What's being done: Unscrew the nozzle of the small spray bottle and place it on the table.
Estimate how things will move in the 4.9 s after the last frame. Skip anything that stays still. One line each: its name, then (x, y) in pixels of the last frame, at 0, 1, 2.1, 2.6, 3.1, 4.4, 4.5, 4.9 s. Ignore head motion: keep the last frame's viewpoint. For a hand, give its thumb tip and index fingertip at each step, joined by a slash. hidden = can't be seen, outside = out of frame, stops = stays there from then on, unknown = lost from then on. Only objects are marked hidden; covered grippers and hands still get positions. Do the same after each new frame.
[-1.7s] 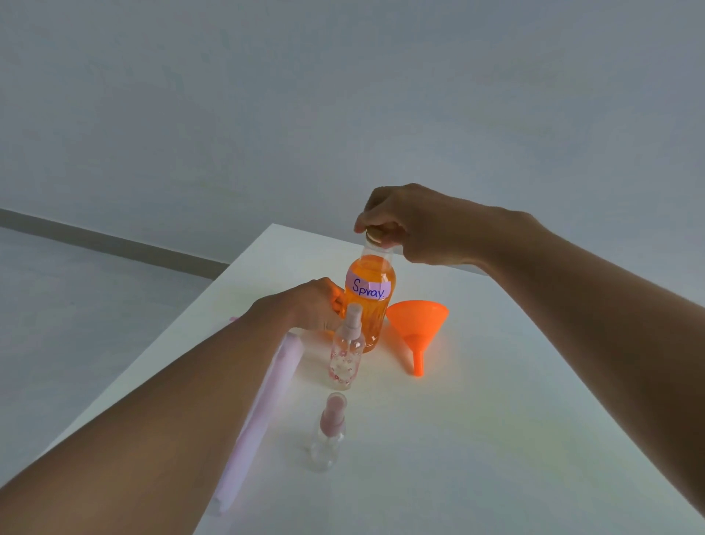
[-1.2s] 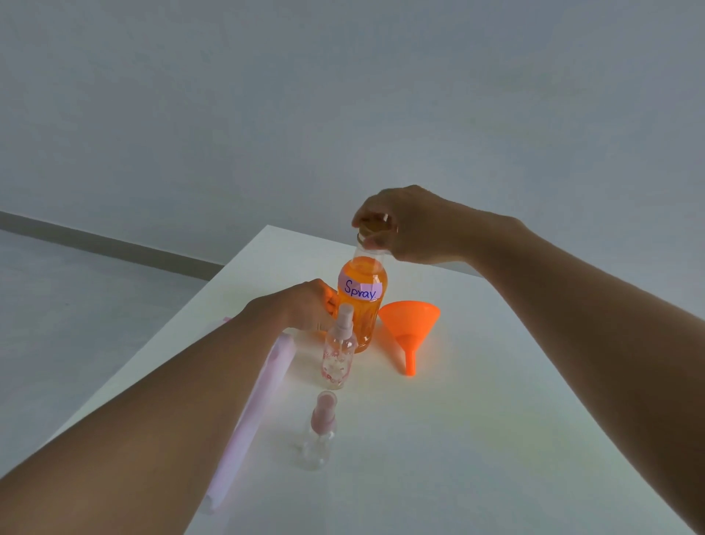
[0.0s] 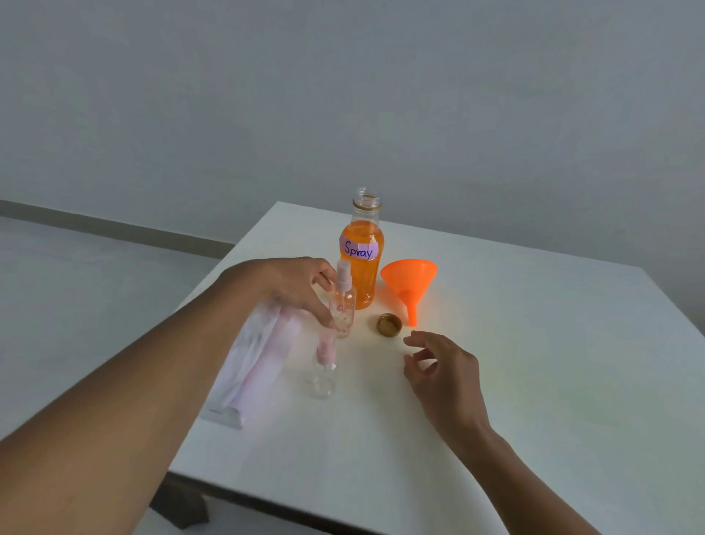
small clear bottle with red pattern: (342, 312) (515, 374) (543, 393) (548, 398) (554, 410) outside outside outside
pale pink spray nozzle with long tube: (344, 275) (587, 362) (595, 373) (599, 388) (599, 401) outside outside outside
left hand: (334, 323)/(338, 286) (557, 418)/(523, 346) (550, 397)/(543, 405) (566, 409)/(538, 396) (556, 405)/(537, 417) outside/(685, 408) outside/(679, 406) outside/(669, 401)
right hand: (409, 358)/(404, 338) (574, 360)/(561, 362) (600, 390)/(585, 383) (588, 401)/(575, 364) (591, 401)/(581, 393) outside outside outside

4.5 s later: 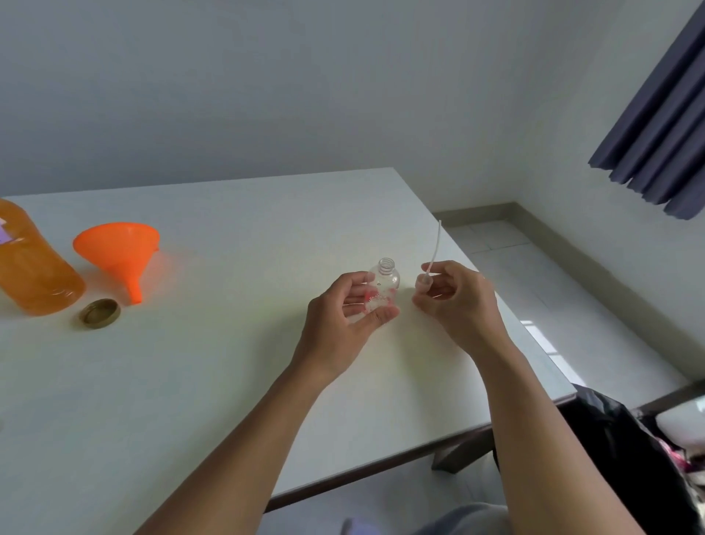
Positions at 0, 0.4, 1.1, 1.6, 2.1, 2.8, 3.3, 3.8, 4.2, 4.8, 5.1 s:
small plain clear bottle: outside outside outside (59, 368) (168, 348) (185, 353) (196, 362) (199, 365) (190, 351) (227, 322) (239, 328)
pink spray nozzle with short tube: outside outside outside (52, 332) (197, 322) (212, 326) (222, 347) (223, 355) (273, 308) (288, 309) (294, 305)
left hand: (397, 316)/(373, 280) (398, 328)/(370, 279) (10, 444)/outside (90, 371)/(68, 352) (176, 364)/(168, 338) (178, 366)/(195, 349) (187, 373)/(200, 353) (191, 381)/(204, 352) (174, 372)/(198, 349) (232, 341)/(228, 320) (249, 345)/(244, 318)
right hand: (422, 287)/(425, 272) (431, 322)/(443, 289) (190, 412)/(189, 356) (175, 383)/(178, 336) (182, 328)/(193, 336) (194, 341)/(215, 281) (210, 343)/(217, 335) (211, 340)/(221, 335) (276, 321)/(247, 304) (289, 303)/(283, 297) (291, 305)/(292, 295)

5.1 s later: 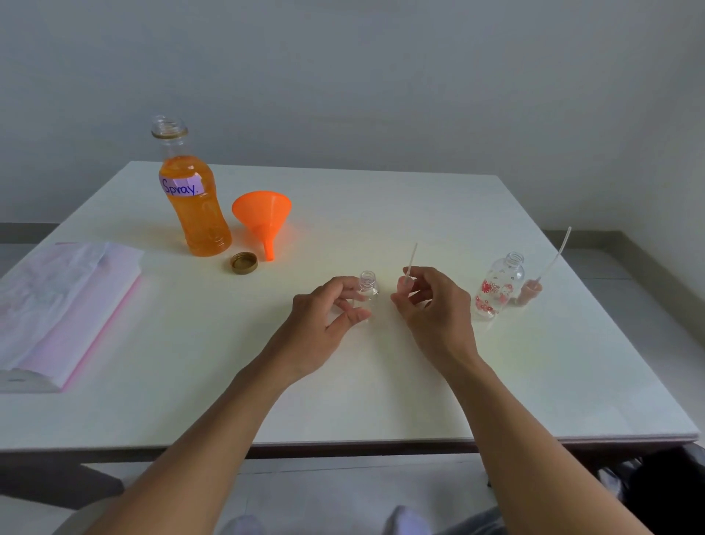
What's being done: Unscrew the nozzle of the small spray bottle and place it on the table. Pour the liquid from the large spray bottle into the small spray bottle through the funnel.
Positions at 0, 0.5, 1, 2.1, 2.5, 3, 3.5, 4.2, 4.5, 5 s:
large bottle labeled Spray: (189, 194) (189, 194) (189, 194) (173, 196) (181, 255) (261, 269) (272, 266) (263, 229) (263, 213) (272, 199)
orange funnel: (262, 217) (262, 217) (262, 217) (260, 205) (283, 180) (394, 212) (390, 219) (376, 232) stops
left hand: (367, 310)/(363, 287) (348, 330)/(333, 288) (203, 300)/(214, 279) (194, 203)/(157, 185) (209, 267)/(172, 236) (284, 283)/(247, 251) (295, 280)/(258, 246) (273, 265)/(252, 207) (262, 247)/(253, 181) (265, 227)/(260, 162)
right hand: (402, 285)/(403, 276) (408, 315)/(420, 298) (314, 388)/(304, 373) (226, 196)/(282, 194) (250, 201)/(317, 149) (368, 242)/(410, 179) (362, 255)/(408, 183) (348, 277)/(394, 198) (349, 281)/(396, 201) (349, 273)/(395, 195)

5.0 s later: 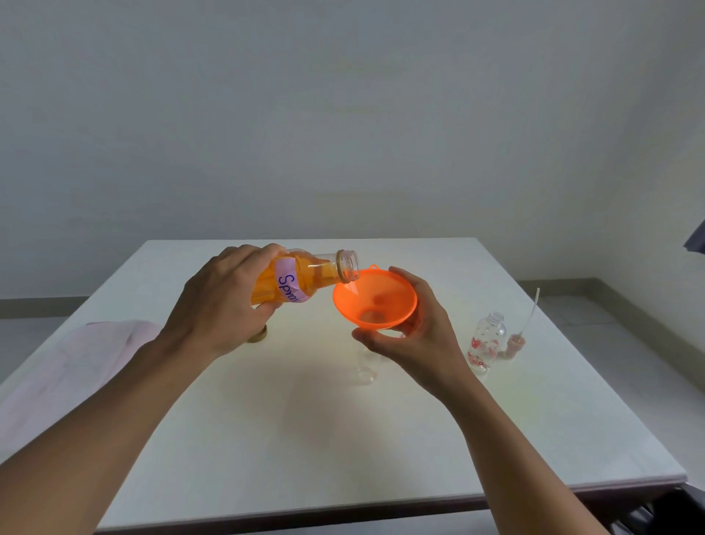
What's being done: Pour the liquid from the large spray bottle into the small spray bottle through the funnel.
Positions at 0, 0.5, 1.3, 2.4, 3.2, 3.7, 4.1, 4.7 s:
large bottle labeled Spray: (286, 278) (291, 276) (291, 273) (293, 269) (294, 267) (296, 272) (294, 276) (322, 256)
orange funnel: (374, 301) (377, 300) (377, 300) (377, 297) (376, 297) (379, 294) (380, 291) (463, 237)
left hand: (281, 302)/(277, 250) (281, 299)/(283, 244) (278, 292)/(284, 240) (279, 288)/(286, 235) (281, 289)/(285, 234) (290, 294)/(288, 242) (296, 302)/(281, 248) (333, 287)/(310, 234)
right hand: (356, 339)/(390, 273) (357, 338)/(392, 270) (356, 337)/(392, 268) (357, 333)/(394, 267) (357, 332)/(392, 266) (360, 327)/(398, 262) (360, 326)/(398, 260) (440, 267)/(482, 207)

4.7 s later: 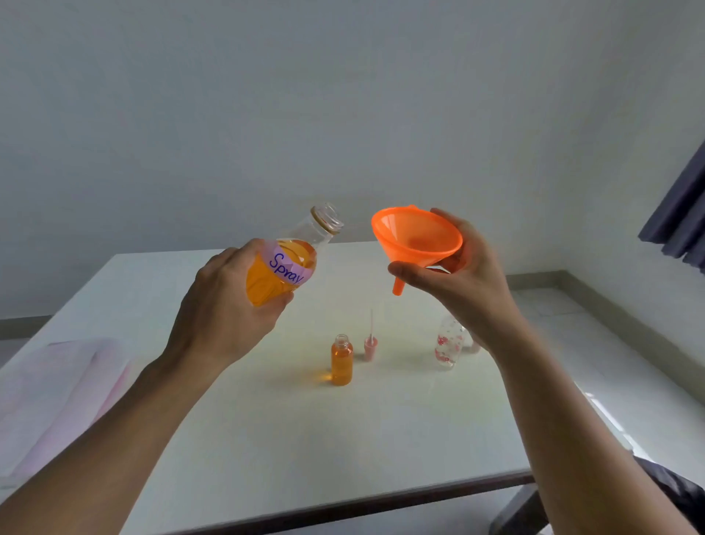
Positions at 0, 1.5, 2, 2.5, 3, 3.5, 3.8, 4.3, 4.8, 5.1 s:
large bottle labeled Spray: (282, 266) (384, 251) stops
orange funnel: (414, 242) (471, 274) (470, 275) (468, 274) (465, 274) stops
left hand: (298, 294)/(273, 243) (375, 274)/(377, 228) (371, 269)/(382, 223) (369, 269)/(380, 221) stops
right hand: (398, 271)/(436, 211) (446, 302)/(493, 249) (445, 300)/(490, 250) (444, 300)/(489, 250) (440, 299)/(486, 249) stops

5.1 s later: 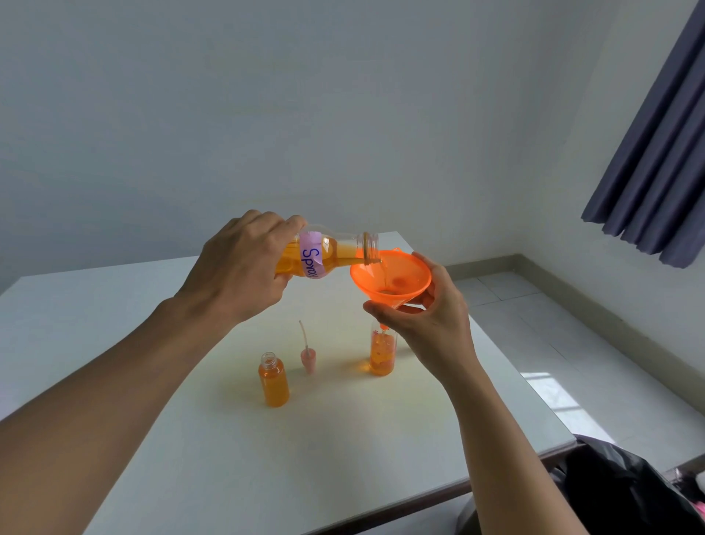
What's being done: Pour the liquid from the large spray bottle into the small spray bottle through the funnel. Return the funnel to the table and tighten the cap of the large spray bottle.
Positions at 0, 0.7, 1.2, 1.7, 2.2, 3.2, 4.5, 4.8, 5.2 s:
large bottle labeled Spray: (308, 254) (311, 253) (310, 253) (308, 258) (295, 257) (50, 309) (51, 325) (55, 324) (63, 324)
orange funnel: (390, 279) (392, 278) (392, 277) (391, 277) (389, 275) (153, 277) (143, 322) (115, 323) (115, 323)
left hand: (287, 273)/(297, 222) (288, 273)/(299, 222) (288, 274)/(298, 221) (295, 277)/(298, 223) (291, 284)/(286, 235) (84, 321)/(31, 296) (79, 329)/(23, 311) (88, 344)/(27, 319) (82, 357)/(49, 343)
right hand: (365, 308)/(411, 250) (368, 307)/(412, 250) (368, 307)/(412, 248) (368, 306)/(412, 246) (365, 305)/(410, 245) (123, 300)/(198, 233) (120, 331)/(183, 286) (132, 370)/(115, 339) (130, 374)/(106, 363)

